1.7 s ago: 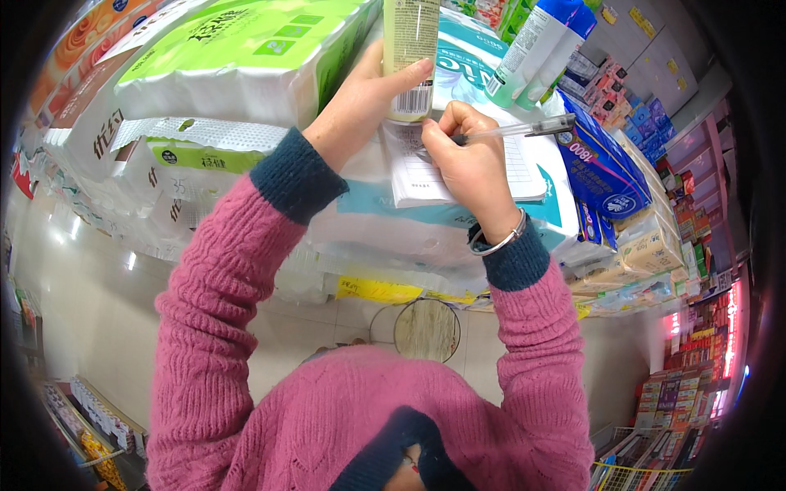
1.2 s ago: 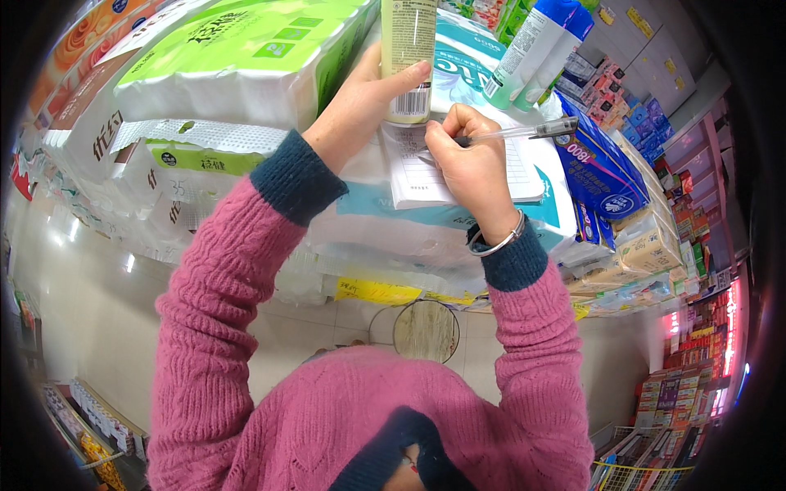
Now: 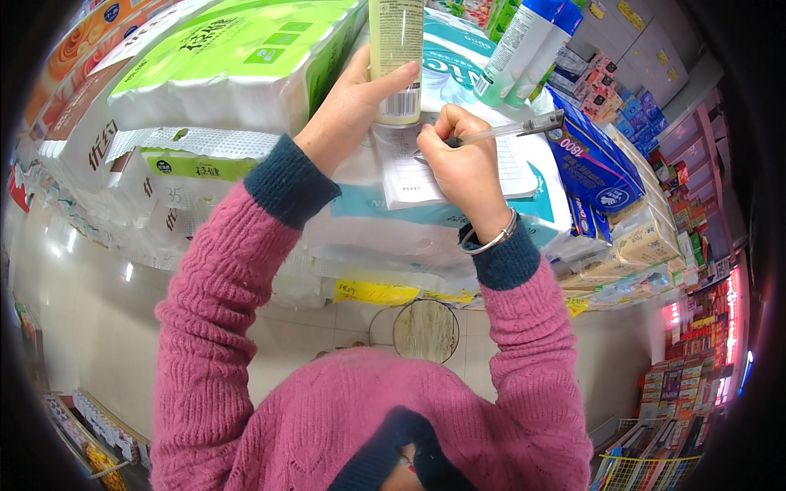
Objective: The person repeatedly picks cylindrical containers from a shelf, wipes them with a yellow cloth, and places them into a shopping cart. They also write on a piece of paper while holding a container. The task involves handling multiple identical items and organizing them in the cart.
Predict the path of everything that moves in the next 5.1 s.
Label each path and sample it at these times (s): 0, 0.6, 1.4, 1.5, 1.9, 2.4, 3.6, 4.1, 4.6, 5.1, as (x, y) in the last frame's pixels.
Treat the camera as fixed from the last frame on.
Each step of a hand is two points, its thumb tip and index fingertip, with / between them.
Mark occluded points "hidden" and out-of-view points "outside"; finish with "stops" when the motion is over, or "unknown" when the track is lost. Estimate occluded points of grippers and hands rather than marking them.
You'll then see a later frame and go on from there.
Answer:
pale yellow-green spray can with blue cap: (397, 44) (397, 38) (400, 27) (396, 28) (279, 238) (339, 482) outside outside hidden hidden
clear pen with black grip: (496, 133) (518, 141) (515, 158) (515, 156) (531, 143) hidden outside outside stops
left hand: (410, 62)/(407, 46) (410, 62)/(405, 46) (414, 66)/(407, 47) (417, 60)/(405, 37) (343, 319)/(296, 219) (388, 482)/(358, 462) outside outside outside outside
right hand: (421, 129)/(439, 146) (452, 100)/(458, 129) (465, 95)/(460, 110) (464, 96)/(460, 107) (506, 87)/(477, 75) (307, 472)/(256, 446) outside outside stops

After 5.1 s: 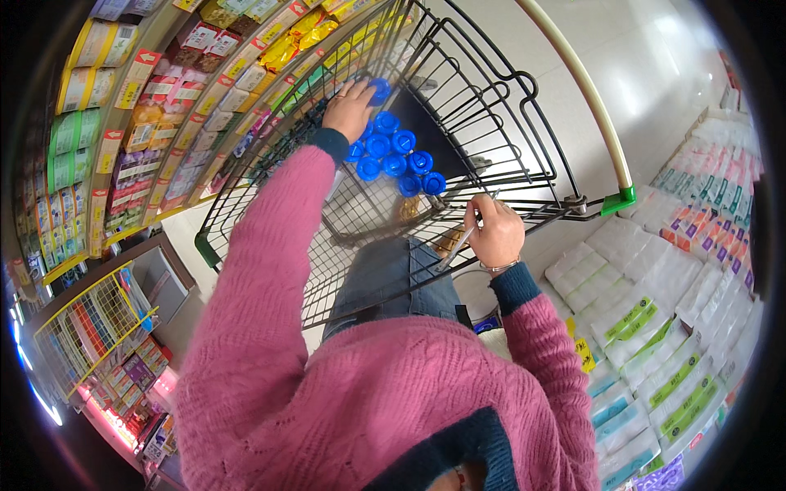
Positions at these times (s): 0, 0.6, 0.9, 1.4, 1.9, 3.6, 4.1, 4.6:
clear pen with black grip: (459, 243) (457, 245) (456, 244) (457, 243) (457, 241) outside outside outside
left hand: (366, 109)/(375, 88) (376, 126)/(381, 110) (376, 140)/(380, 124) (374, 148)/(378, 139) (387, 175)/(397, 163) (649, 348)/(665, 361) (632, 454)/(639, 465) (623, 462)/(628, 470)
right hand: (471, 206)/(477, 205) (472, 205)/(477, 204) (473, 204)/(478, 205) (472, 204)/(478, 205) (471, 204)/(478, 207) outside outside/(627, 486) (625, 475)/(618, 477)

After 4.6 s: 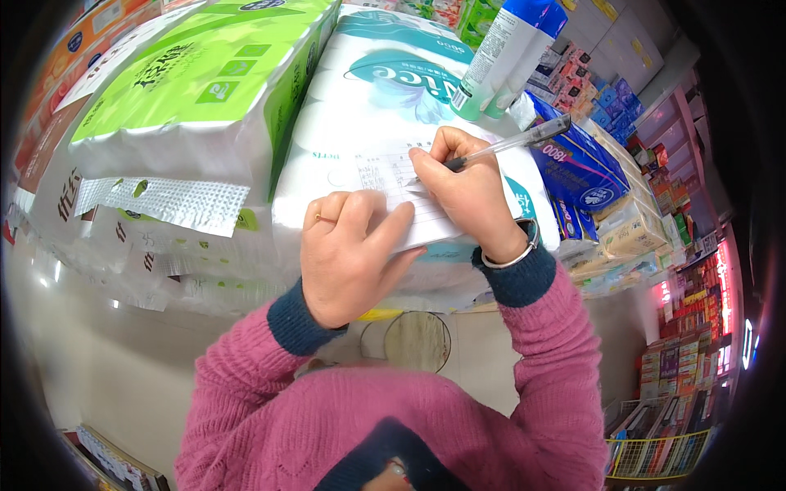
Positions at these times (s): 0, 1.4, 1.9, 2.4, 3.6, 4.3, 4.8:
clear pen with black grip: (494, 150) (494, 144) (561, 186) (490, 230) (479, 160) (479, 169) (481, 172)
left hand: (407, 250)/(408, 213) (402, 245)/(403, 209) (397, 245)/(405, 220) (394, 242)/(400, 219) (394, 247)/(396, 223) (391, 245)/(396, 221) (395, 246)/(401, 226)
right hand: (413, 159)/(432, 175) (416, 154)/(435, 169) (512, 124)/(518, 153) (398, 183)/(428, 196) (388, 159)/(419, 178) (389, 170)/(414, 184) (391, 168)/(416, 182)

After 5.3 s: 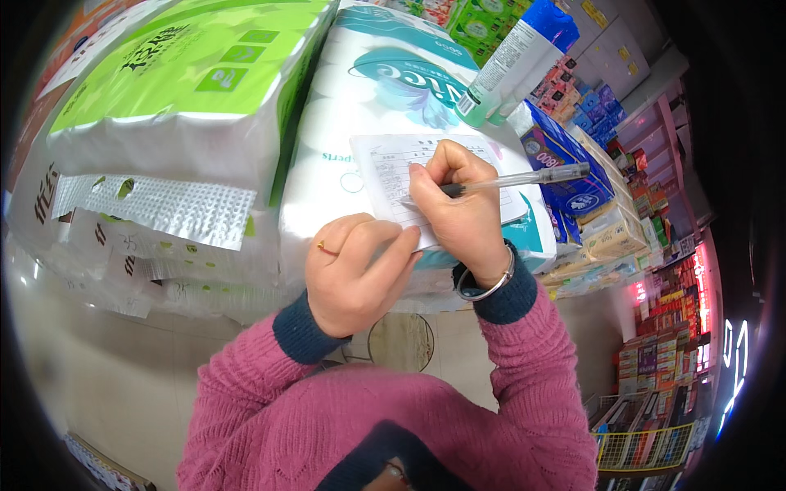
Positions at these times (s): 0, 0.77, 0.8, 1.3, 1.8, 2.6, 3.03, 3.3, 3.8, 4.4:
clear pen with black grip: (499, 183) (502, 176) (502, 177) (502, 175) (505, 178) (504, 179) (511, 180) stops
right hand: (408, 172)/(432, 189) (417, 170)/(438, 186) (417, 169)/(438, 186) (419, 168)/(440, 185) (422, 170)/(443, 186) (423, 170)/(441, 186) (424, 161)/(444, 184) (428, 161)/(449, 182) (433, 163)/(454, 185) (437, 167)/(454, 186)

